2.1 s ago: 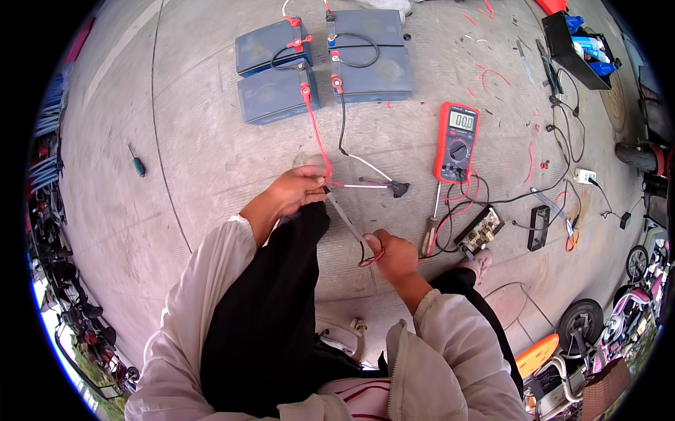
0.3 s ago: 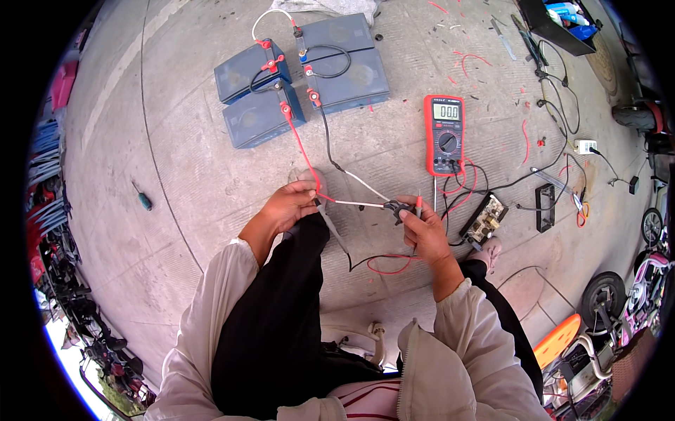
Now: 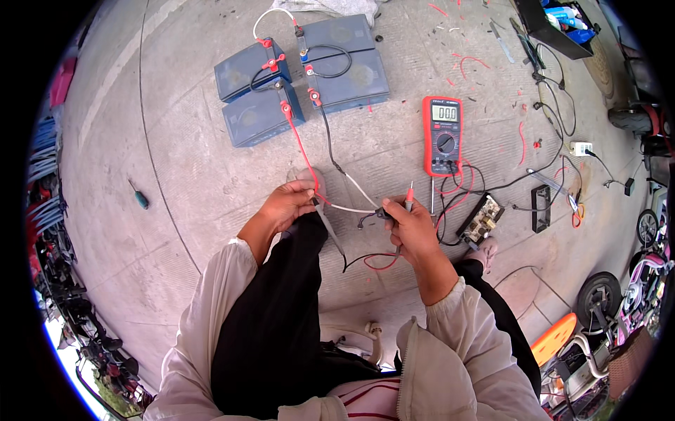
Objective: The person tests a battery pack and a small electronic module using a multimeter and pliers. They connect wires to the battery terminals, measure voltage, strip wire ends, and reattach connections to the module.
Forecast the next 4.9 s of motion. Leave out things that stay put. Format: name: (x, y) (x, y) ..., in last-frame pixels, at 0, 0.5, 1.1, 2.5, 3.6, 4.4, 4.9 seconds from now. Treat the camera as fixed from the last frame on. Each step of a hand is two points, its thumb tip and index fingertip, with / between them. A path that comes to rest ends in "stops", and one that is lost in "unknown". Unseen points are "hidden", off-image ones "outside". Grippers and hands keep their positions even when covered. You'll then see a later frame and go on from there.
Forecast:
grey test probe with red tip: (406, 214) (394, 213) (409, 221) (420, 235) (421, 231) (420, 224) (421, 219)
black power socket with white wires: (386, 213) (385, 201) (395, 204) (399, 204) (404, 188) stops
red battery wire: (303, 153) (298, 153) (303, 150) (305, 147) (307, 144) stops
left hand: (312, 192)/(317, 187) (305, 191)/(311, 186) (312, 188)/(318, 184) (316, 184)/(322, 180) (319, 182)/(326, 180) stops
right hand: (387, 200)/(388, 203) (406, 186)/(384, 191) (416, 202)/(400, 195) (429, 207)/(405, 189) (428, 199)/(413, 188) (422, 192)/(407, 183) (421, 190)/(407, 185)

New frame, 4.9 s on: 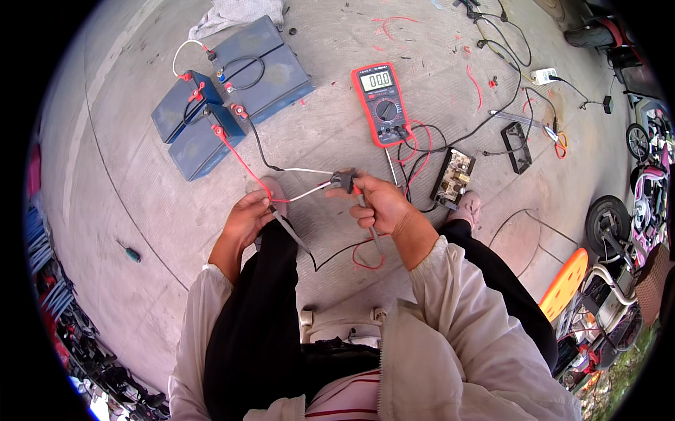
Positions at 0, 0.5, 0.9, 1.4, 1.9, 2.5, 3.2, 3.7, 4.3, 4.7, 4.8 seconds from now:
grey test probe with red tip: (365, 208) (371, 205) (372, 202) (374, 200) stops
black power socket with white wires: (344, 181) (350, 176) (351, 174) (353, 172) stops
right hand: (356, 179)/(340, 179) (363, 175)/(345, 174) (365, 178)/(346, 167) (365, 176)/(348, 169) (363, 174)/(348, 170) (364, 174)/(349, 169) (364, 172)/(353, 170) (364, 174)/(357, 173) stops

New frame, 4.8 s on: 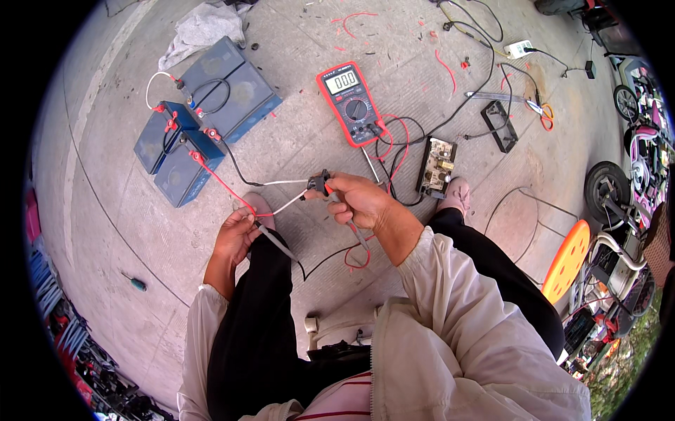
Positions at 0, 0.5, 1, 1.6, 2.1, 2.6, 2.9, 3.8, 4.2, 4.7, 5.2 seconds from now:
grey test probe with black tip: (274, 240) (265, 247) (262, 253) (262, 256) (259, 257) (259, 258) (258, 258) (256, 258) (256, 256) (241, 290) (235, 271)
grey test probe with red tip: (341, 207) (329, 214) (318, 222) (320, 229) (313, 235) (314, 238) (315, 239) (315, 239) (310, 244) (304, 262) (292, 263)
black power socket with white wires: (319, 182) (306, 190) (299, 199) (299, 202) (294, 207) (294, 210) (295, 211) (297, 214) (289, 220) (283, 238) (271, 230)
red battery wire: (223, 183) (216, 193) (214, 197) (214, 199) (214, 203) stops
left hand: (250, 214)/(254, 210) (240, 222)/(244, 215) (235, 228)/(239, 223) (235, 231)/(239, 226) (234, 234)/(237, 229) (234, 236)/(237, 231) unknown
right hand: (329, 185)/(323, 186) (314, 193)/(305, 192) (304, 199)/(295, 200) (303, 203)/(293, 201) (296, 208)/(288, 204) (297, 213)/(288, 207) (299, 214)/(288, 207) (302, 213)/(292, 210) (291, 220)/(287, 217) (286, 239)/(279, 231) (274, 239)/(265, 226)

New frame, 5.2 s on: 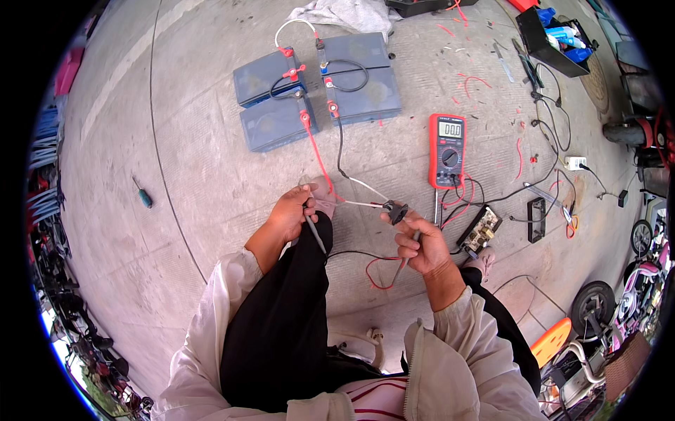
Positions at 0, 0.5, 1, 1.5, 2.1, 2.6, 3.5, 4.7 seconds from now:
grey test probe with black tip: (314, 232) (315, 236) (310, 227) (308, 208) (305, 169) (303, 156) (298, 152) (410, 222)
grey test probe with red tip: (411, 247) (412, 248) (402, 252) (391, 254) (377, 224) (384, 210) (389, 220) (409, 256)
black power socket with white wires: (395, 212) (399, 214) (391, 216) (374, 214) (355, 189) (360, 176) (363, 164) (363, 164)
red battery wire: (319, 158) (316, 163) (323, 161) (325, 152) (315, 142) (323, 134) stops
left hand: (310, 190)/(319, 189) (327, 204)/(328, 199) (314, 199)/(318, 193) (313, 151)/(321, 156) (295, 119)/(306, 122) (311, 109)/(307, 119) stops
right hand: (410, 221)/(396, 205) (410, 221)/(399, 210) (405, 209)/(394, 214) (391, 204)/(380, 214) (372, 175)/(365, 184) (380, 163)/(371, 168) (380, 203)/(376, 200) (410, 237)/(400, 219)

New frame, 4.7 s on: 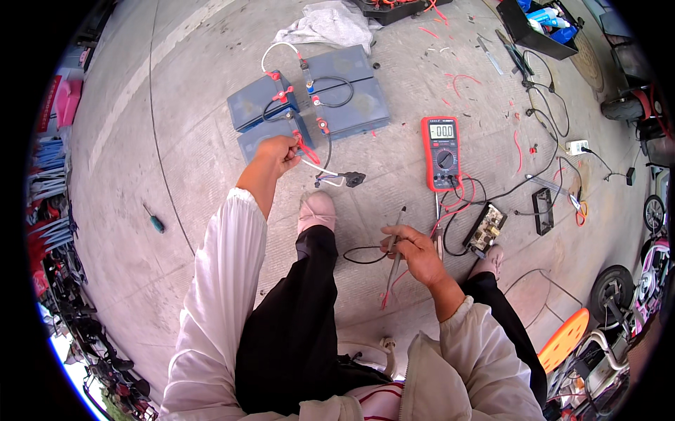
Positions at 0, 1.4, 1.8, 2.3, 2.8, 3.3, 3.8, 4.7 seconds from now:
grey test probe with black tip: (395, 230) (421, 218) (414, 216) (418, 221) (392, 200) stops
grey test probe with red tip: (397, 263) (425, 214) (420, 214) (416, 211) (398, 193) (395, 191) (399, 191) (399, 195)
left hand: (298, 138)/(298, 141) (310, 135)/(314, 138) stops
right hand: (396, 245)/(385, 229) (407, 211)/(413, 207) (405, 206)/(409, 203) (422, 221)/(424, 210) (415, 193)/(402, 191) (408, 191)/(396, 188) (410, 189)/(399, 187) (415, 197)/(403, 194)

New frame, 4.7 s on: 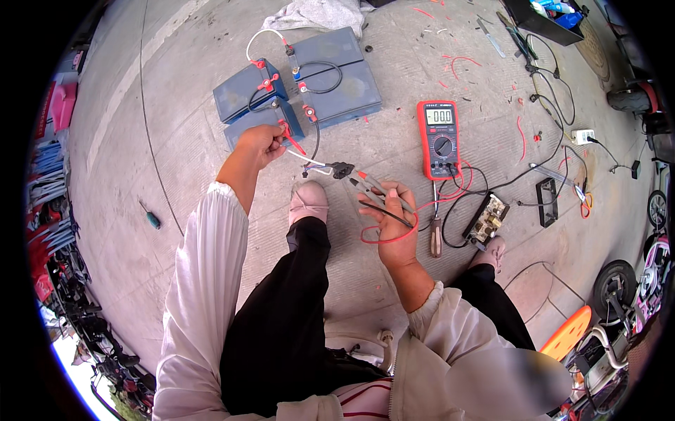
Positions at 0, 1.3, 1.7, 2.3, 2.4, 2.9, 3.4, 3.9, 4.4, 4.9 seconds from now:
grey test probe with black tip: (370, 195) hidden (366, 192) (372, 245) (364, 265) (383, 255) stops
grey test probe with red tip: (379, 186) hidden (371, 183) (374, 239) (364, 261) (383, 252) stops
black power socket with white wires: (342, 169) (342, 169) (342, 169) (333, 190) (324, 202) (326, 242) (324, 248) (339, 254) (344, 252) (344, 252)
red battery wire: (296, 146) (296, 147) (298, 147) (289, 165) (282, 169) (287, 187) (299, 191) (305, 191) (311, 197) (310, 196)
brown-handled screwdriver: (436, 225) (436, 225) (436, 225) (436, 225) (436, 225) (442, 229) (447, 241) (466, 188) (366, 134) (367, 130)
left hand: (284, 126)/(286, 128) (282, 127)/(284, 130) (285, 128)/(287, 131) (263, 152)/(267, 158) (256, 167)/(262, 171) (268, 207)/(273, 203) (276, 209)/(278, 208) (284, 214)/(287, 217) (296, 223)/(298, 227) (296, 223)/(298, 228)

